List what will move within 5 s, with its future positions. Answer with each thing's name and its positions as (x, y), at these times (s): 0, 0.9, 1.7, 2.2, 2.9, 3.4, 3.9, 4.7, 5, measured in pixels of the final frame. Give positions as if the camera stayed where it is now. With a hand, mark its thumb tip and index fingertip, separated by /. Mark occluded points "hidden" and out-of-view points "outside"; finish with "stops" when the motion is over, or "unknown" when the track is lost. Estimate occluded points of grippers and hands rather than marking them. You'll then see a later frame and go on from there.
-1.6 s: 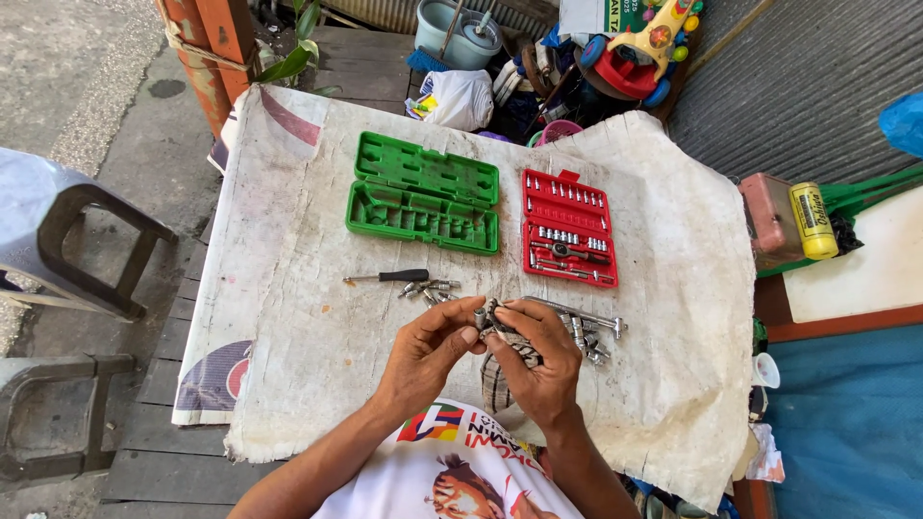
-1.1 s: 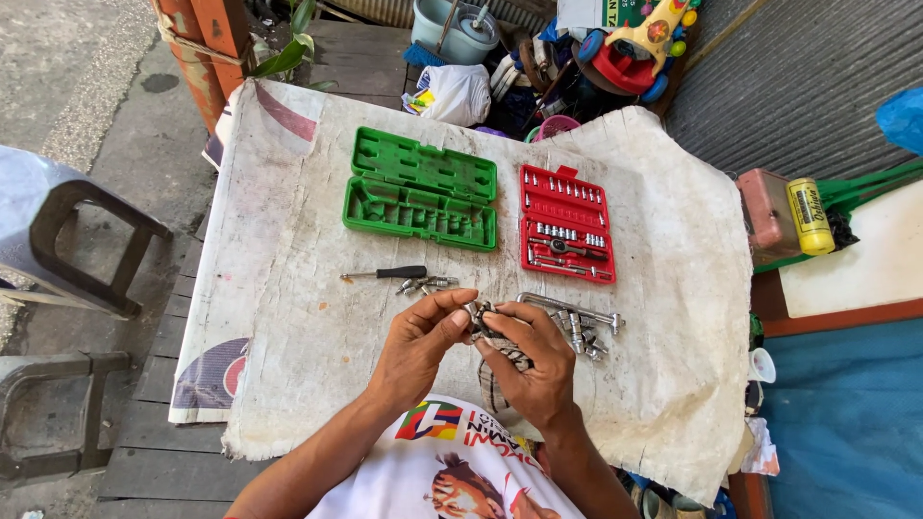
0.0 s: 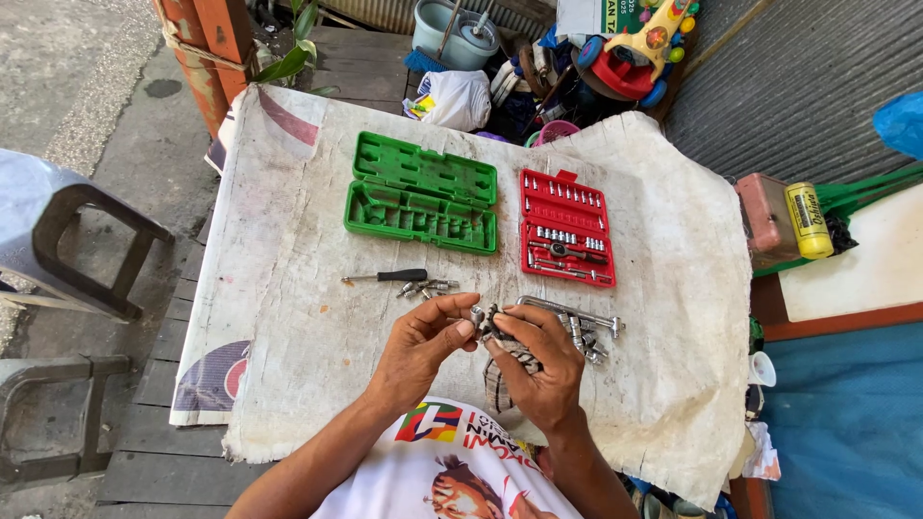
left hand: (467, 328)/(477, 302) (466, 326)/(476, 304) (473, 341)/(474, 302) (465, 337)/(457, 280) (468, 334)/(443, 264) (461, 325)/(446, 275) (458, 317)/(445, 275) (456, 317)/(462, 298) (454, 314)/(457, 295)
right hand: (492, 342)/(501, 319) (498, 338)/(506, 317) (499, 333)/(506, 310) (496, 341)/(502, 318) (475, 354)/(492, 321) (483, 345)/(493, 322) (477, 345)/(486, 321) (487, 340)/(495, 315) (487, 339)/(494, 313)

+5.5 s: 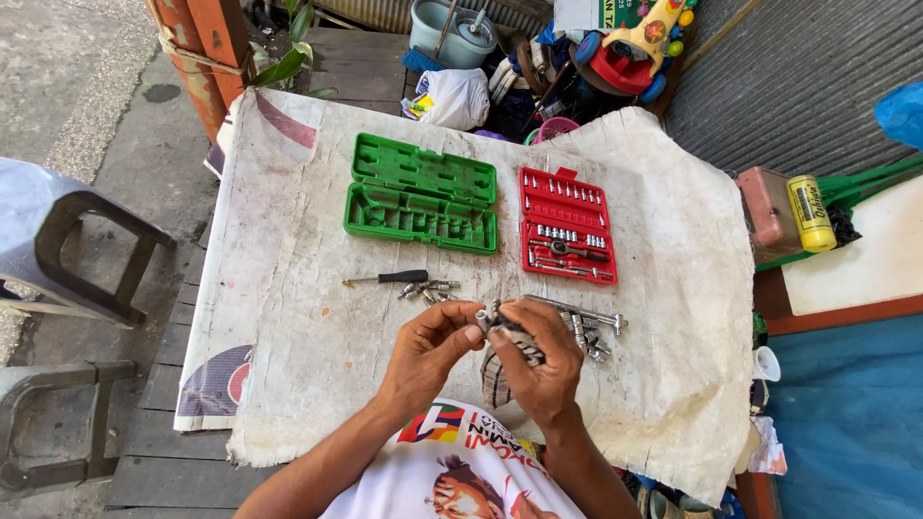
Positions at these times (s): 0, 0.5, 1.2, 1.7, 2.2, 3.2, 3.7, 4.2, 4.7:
striped cloth rag: (509, 355) (504, 357) (506, 355) (507, 356) (505, 356) (508, 355) (496, 348) (493, 322) (485, 329)
small chrome bit socket: (482, 317) (471, 317) (476, 319) (478, 318) (476, 318) (472, 323) (459, 318) (452, 300) (486, 277)
left hand: (475, 334)/(481, 312) (459, 320)/(465, 293) (473, 339)/(478, 305) (468, 333)/(474, 300) (464, 328)/(475, 311) (462, 335)/(446, 284) (450, 320)/(434, 274) (438, 299)/(432, 288) (487, 277)/(467, 255)
right hand: (497, 333)/(507, 308) (489, 338)/(495, 312) (491, 338)/(499, 312) (495, 338)/(500, 313) (492, 338)/(500, 311) (491, 340)/(496, 315) (476, 338)/(481, 310) (483, 308)/(486, 289) (499, 301)/(502, 281)

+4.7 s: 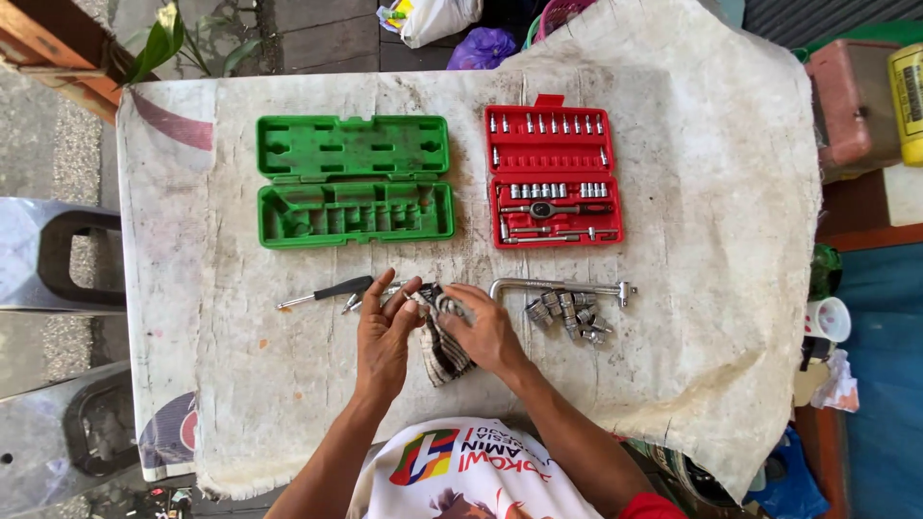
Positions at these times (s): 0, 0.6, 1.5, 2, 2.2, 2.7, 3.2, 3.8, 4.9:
small chrome bit socket: (417, 297) (533, 196) (518, 125) stops
left hand: (412, 304)/(392, 273) (514, 207)/(498, 179) (499, 151)/(488, 104) (503, 156)/(500, 101) (504, 161)/(510, 97) (499, 169)/(511, 109) (489, 193)/(490, 179) (373, 306)/(377, 290) (389, 305)/(397, 277)
right hand: (443, 317)/(448, 288) (536, 203)/(532, 191) (527, 139)/(519, 124) (531, 150)/(516, 134) (531, 152)/(517, 137) (536, 154)/(523, 142) (525, 189)/(519, 174) (428, 320)/(428, 288) (451, 338)/(451, 310)

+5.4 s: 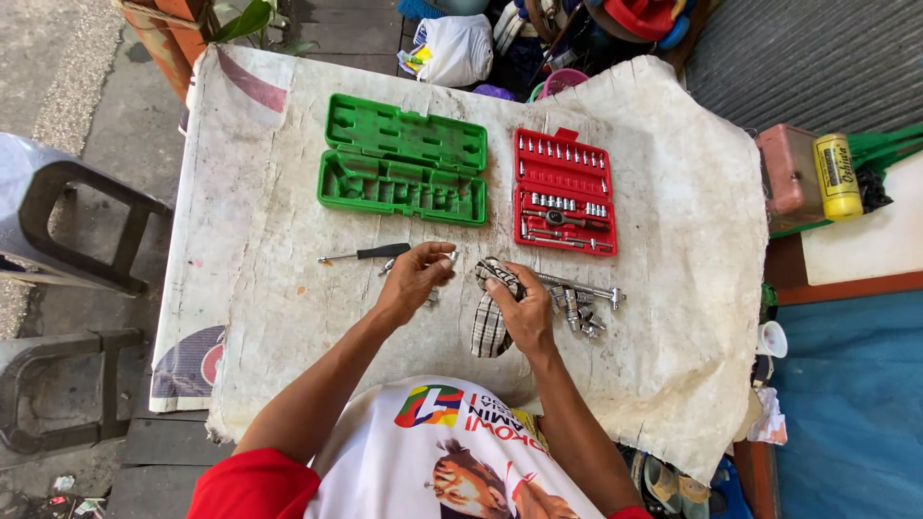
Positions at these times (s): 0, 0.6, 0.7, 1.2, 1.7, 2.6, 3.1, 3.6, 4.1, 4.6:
striped cloth rag: (492, 308) (493, 326) (495, 328) (506, 348) (482, 353) (482, 366) (476, 358) (477, 362) (479, 361) (485, 364)
small chrome bit socket: (450, 258) (476, 292) (478, 296) (467, 311) (454, 310) (448, 309) (451, 313) (455, 314) (456, 319) (444, 320)
left hand: (448, 262)/(452, 249) (467, 294)/(478, 277) (469, 298)/(480, 280) (454, 315)/(469, 290) (439, 323)/(454, 301) (438, 321)/(455, 299) (440, 324)/(457, 302) (440, 326)/(457, 301) (440, 324)/(453, 293) (432, 331)/(420, 271)
right hand: (492, 282)/(499, 264) (485, 312)/(495, 282) (486, 311)/(498, 284) (500, 319)/(506, 296) (469, 332)/(473, 308) (467, 344)/(483, 331) (462, 335)/(469, 317) (460, 344)/(468, 324) (465, 341)/(474, 323) (473, 339)/(479, 319)

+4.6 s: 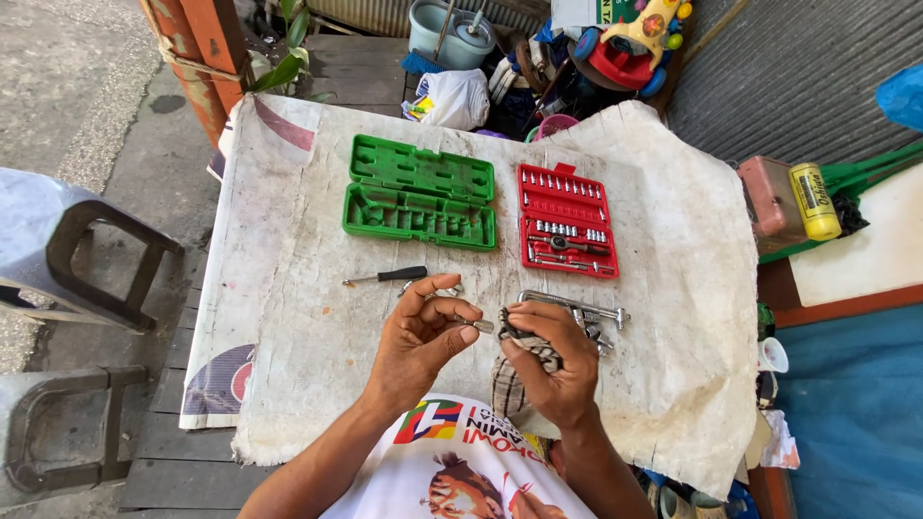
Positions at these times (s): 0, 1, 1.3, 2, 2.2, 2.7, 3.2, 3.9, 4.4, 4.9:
left hand: (470, 337)/(456, 282) (472, 329)/(472, 295) (477, 335)/(486, 313) (477, 336)/(490, 317) (475, 333)/(488, 317) (478, 337)/(486, 316) (473, 330)/(480, 313) (467, 323)/(477, 303) (463, 319)/(471, 299) (482, 339)/(485, 318)
right hand: (511, 340)/(517, 320) (492, 346)/(501, 325) (492, 343)/(501, 321) (499, 338)/(509, 317) (498, 343)/(508, 321) (502, 335)/(509, 315) (491, 346)/(500, 323) (489, 342)/(497, 321) (492, 340)/(500, 318) (510, 333)/(520, 312)

